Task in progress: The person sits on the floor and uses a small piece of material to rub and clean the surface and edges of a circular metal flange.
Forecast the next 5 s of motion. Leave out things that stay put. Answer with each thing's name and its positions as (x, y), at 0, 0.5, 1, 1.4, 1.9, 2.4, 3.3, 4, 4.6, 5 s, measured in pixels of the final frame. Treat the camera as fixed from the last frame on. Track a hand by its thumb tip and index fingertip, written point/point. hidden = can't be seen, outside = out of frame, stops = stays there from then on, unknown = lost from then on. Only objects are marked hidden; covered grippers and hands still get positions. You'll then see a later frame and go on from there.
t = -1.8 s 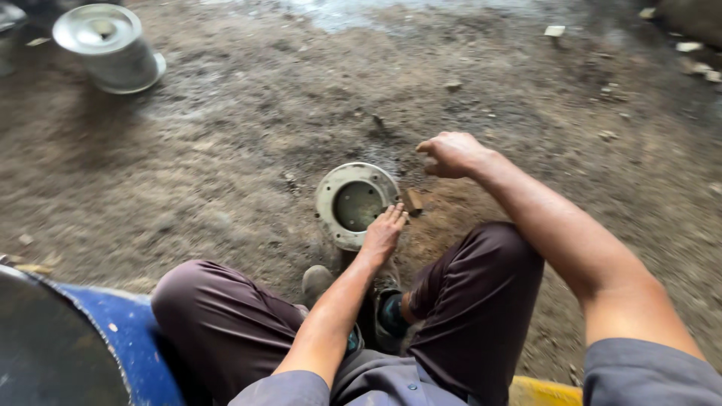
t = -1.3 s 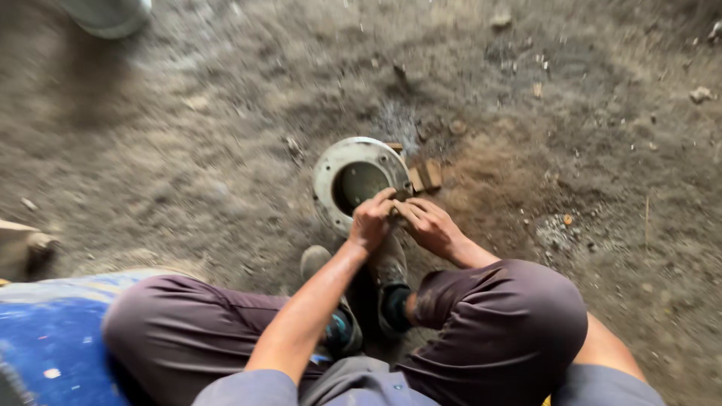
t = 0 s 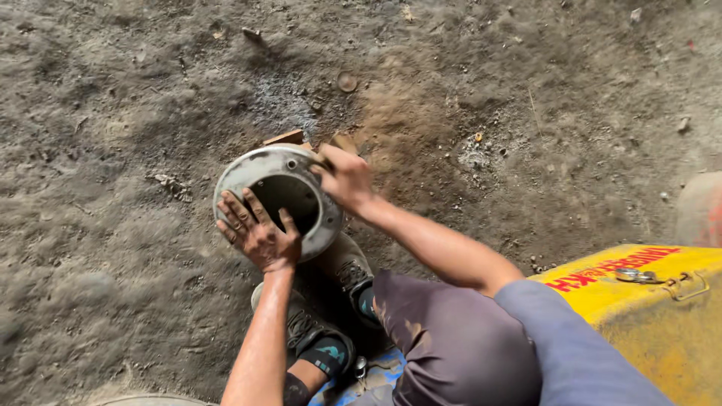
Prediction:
round grey metal flange with bolt holes: (278, 203) (260, 208) (264, 211) (266, 211) stops
small dark piece of sandpaper: (322, 165) (269, 156) (312, 185) (232, 160) (286, 168) (277, 165) (279, 164) (288, 162) (295, 155) (336, 188)
left hand: (285, 205)/(245, 185) (257, 212)/(211, 199) (261, 213)/(215, 200) (265, 215)/(218, 201) (272, 218)/(227, 205) stops
right hand: (311, 166)/(322, 161) (275, 166)/(261, 155) (306, 182)/(302, 169) (233, 162)/(227, 154) (290, 168)/(273, 155) (276, 163)/(268, 155) (278, 162)/(272, 157) (293, 158)/(291, 162) (285, 159)/(287, 158) (325, 186)/(323, 181)

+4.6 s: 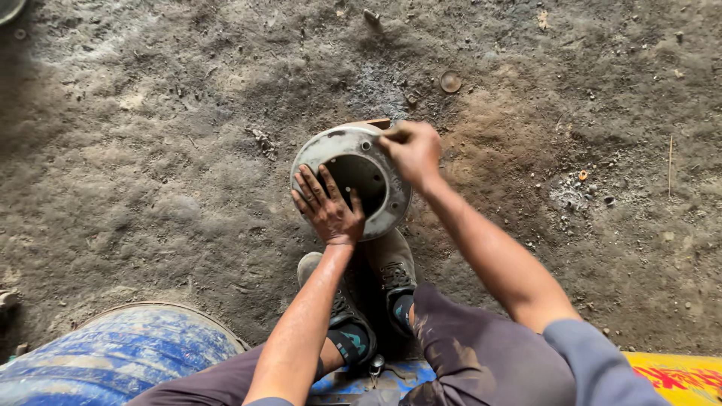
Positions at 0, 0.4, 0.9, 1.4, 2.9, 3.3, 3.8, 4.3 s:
small dark piece of sandpaper: (391, 136) (420, 179) (420, 178) (385, 146) (356, 131) (358, 138) (360, 147) (356, 131)
right hand: (381, 138)/(383, 138) (409, 174)/(409, 169) (409, 173)/(410, 167) (381, 142)/(381, 136) (353, 129)/(354, 117) (384, 181)/(373, 170) (367, 160)/(351, 144) (363, 140)/(359, 131)

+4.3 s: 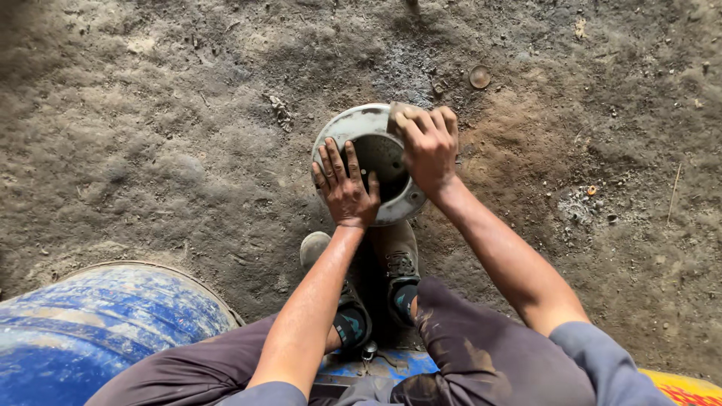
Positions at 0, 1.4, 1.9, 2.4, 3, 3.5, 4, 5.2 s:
small dark piece of sandpaper: (399, 117) (420, 160) (401, 135) (354, 110) (360, 107) (376, 110) (314, 161) (315, 157)
left hand: (371, 170)/(346, 140) (373, 171)/(347, 141) (373, 169)/(341, 142) (363, 154)/(340, 128) (376, 129)/(381, 102) (374, 134)/(386, 115) (326, 171)/(328, 154) (313, 172)/(319, 153)
right hand: (405, 128)/(403, 118) (417, 169)/(408, 155) (403, 148)/(393, 137) (361, 128)/(356, 114) (395, 128)/(404, 101) (391, 139)/(404, 104) (399, 140)/(405, 95) (407, 133)/(414, 91)

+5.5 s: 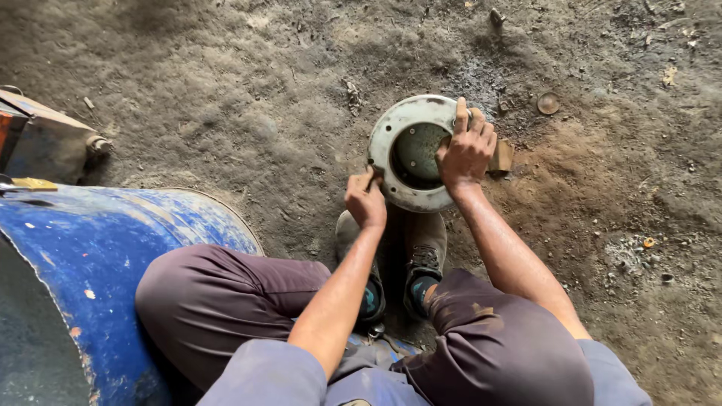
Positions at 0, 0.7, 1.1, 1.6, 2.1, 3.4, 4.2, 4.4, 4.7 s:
small dark piece of sandpaper: (376, 174) (367, 164) (370, 163) (387, 185) (369, 163) (398, 119) (452, 126) hidden hidden
left hand: (377, 177)/(373, 172) (366, 173)/(369, 168) (368, 171)/(371, 169) (379, 189)/(389, 182) (374, 165)/(366, 155) (398, 136)/(406, 118) (444, 138)/(452, 124) (459, 150)/(466, 136) (463, 161)/(468, 149)
right hand: (457, 138)/(467, 100) (456, 137)/(468, 98) (457, 138)/(467, 98) (454, 136)/(466, 98) (452, 136)/(465, 100) (451, 130)/(457, 109) (511, 132)/(489, 114) (518, 133)/(491, 116) (523, 133)/(498, 116)

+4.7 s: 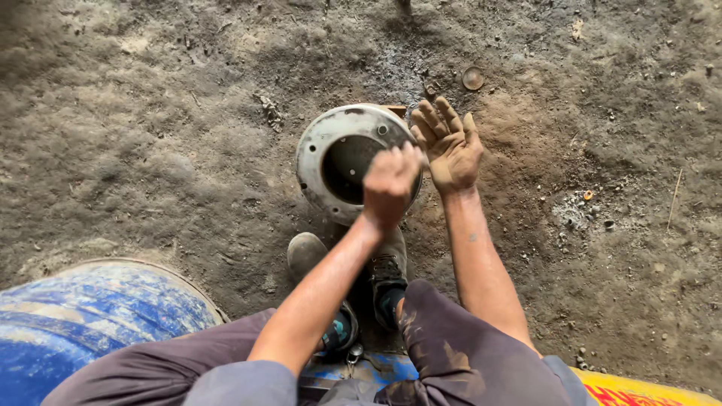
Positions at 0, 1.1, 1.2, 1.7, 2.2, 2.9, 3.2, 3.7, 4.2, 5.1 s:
round grey metal flange with bolt holes: (359, 165) (373, 161) (373, 163) (375, 162) (375, 163) (370, 157) (373, 159) (373, 158) (372, 155) (372, 151)
small dark piece of sandpaper: hidden (389, 129) (388, 128) (398, 127) (394, 131) (391, 120) (394, 148) (399, 189) (405, 189) (431, 158)
left hand: (410, 163)/(413, 148) (383, 138)/(381, 125) (385, 137)/(383, 124) (397, 135)/(397, 119) (396, 132)/(392, 128) (400, 143)/(409, 123) (412, 200)/(423, 187) (393, 203)/(406, 184) (403, 199)/(411, 185) (422, 176)/(432, 161)
right hand: (472, 113)/(441, 97) (416, 118)/(411, 112) (415, 120)/(412, 113) (416, 119)/(415, 111) (417, 121)/(416, 113) (450, 111)/(418, 106) (429, 114)/(410, 114) (404, 119)/(403, 104) (405, 119)/(404, 104) (414, 118)/(404, 100)

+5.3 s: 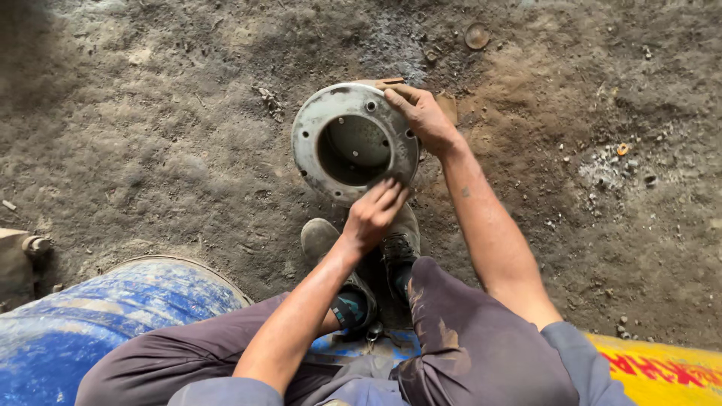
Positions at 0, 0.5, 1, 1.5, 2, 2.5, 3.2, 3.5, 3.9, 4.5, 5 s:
round grey metal flange with bolt holes: (354, 144) (348, 139) (348, 136) (348, 136) (355, 138) (349, 130) (351, 125) (354, 126) (359, 125) (366, 126) (369, 121)
small dark piece of sandpaper: (397, 180) (412, 130) (407, 163) (395, 166) (406, 167) (410, 152) (408, 154) (416, 134) (415, 98) (409, 86) (426, 149)
left hand: (392, 203)/(402, 187) (416, 164)/(422, 147) (393, 179)/(404, 167) (372, 153)/(382, 118) (373, 151)/(332, 67) (376, 101)/(332, 56) (373, 97)/(322, 61) (372, 95)/(320, 66) (374, 91)/(313, 70) (377, 92)/(319, 72) (379, 86)/(325, 68)
right hand: (387, 96)/(375, 91) (378, 87)/(369, 80) (421, 173)/(414, 163) (400, 180)/(399, 162) (402, 176)/(416, 157) (411, 151)/(409, 137) (405, 150)/(414, 135) (417, 130)/(416, 124) (420, 98)/(420, 85) (412, 85)/(414, 88) (429, 147)/(431, 138)

